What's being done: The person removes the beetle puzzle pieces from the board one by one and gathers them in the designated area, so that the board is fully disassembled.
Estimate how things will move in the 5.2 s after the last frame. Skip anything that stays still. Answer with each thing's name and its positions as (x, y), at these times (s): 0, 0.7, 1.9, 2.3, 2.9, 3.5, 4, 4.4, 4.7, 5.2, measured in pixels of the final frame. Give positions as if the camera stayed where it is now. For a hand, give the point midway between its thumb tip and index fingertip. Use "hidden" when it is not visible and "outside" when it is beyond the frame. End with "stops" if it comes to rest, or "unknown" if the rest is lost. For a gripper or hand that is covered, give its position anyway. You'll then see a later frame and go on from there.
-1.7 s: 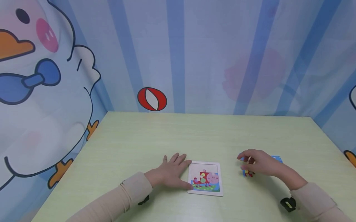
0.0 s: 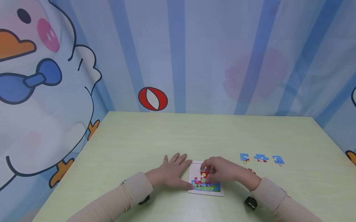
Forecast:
red and yellow center puzzle piece: (204, 177) (205, 177) (205, 175) (205, 175) (211, 172) (226, 170) (242, 168) (253, 168) (260, 169) (267, 171)
right hand: (201, 171) (201, 173) (200, 172) (201, 170) (206, 165) (219, 163) (233, 161) (243, 161) (250, 163) (259, 165)

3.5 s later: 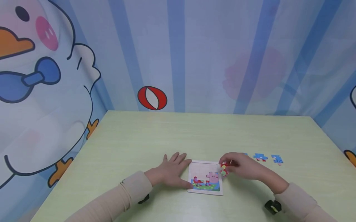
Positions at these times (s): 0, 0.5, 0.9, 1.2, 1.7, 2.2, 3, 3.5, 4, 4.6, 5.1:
red and yellow center puzzle piece: (225, 169) (241, 168) (252, 167) (259, 169) (266, 170) stops
right hand: (219, 162) (232, 160) (242, 161) (250, 162) (258, 164) (256, 165) (253, 160) (239, 157) (222, 158) (210, 168) (209, 171)

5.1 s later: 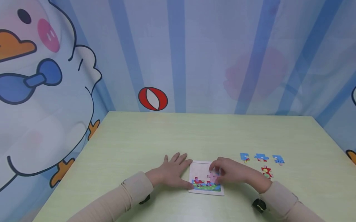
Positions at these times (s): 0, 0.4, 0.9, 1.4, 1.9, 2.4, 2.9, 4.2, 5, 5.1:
pink puzzle piece: (213, 176) (213, 176) (213, 176) (213, 176) (214, 176) (214, 176) (215, 175) (276, 170) (285, 173) (285, 173)
right hand: (210, 171) (209, 172) (210, 172) (210, 171) (209, 171) (209, 171) (210, 170) (265, 163) (275, 165) (275, 165)

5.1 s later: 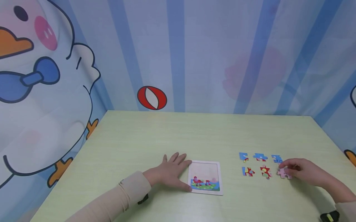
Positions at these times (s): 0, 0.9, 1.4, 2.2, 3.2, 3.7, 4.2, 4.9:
right hand: (274, 165) (272, 163) (255, 156) (217, 160) (195, 172) (194, 175) (194, 178) (194, 178)

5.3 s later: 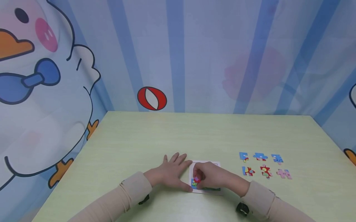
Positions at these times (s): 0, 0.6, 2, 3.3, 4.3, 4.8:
blue, green and magenta corner puzzle piece: (195, 182) (196, 182) (228, 181) (249, 187) (252, 188) (252, 189)
right hand: (195, 177) (195, 173) (225, 172) (243, 178) (244, 179) (241, 174)

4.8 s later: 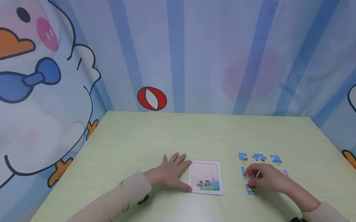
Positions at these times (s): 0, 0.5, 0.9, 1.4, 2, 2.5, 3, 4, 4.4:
right hand: (241, 174) (226, 168) (213, 168) (203, 172) (199, 176) stops

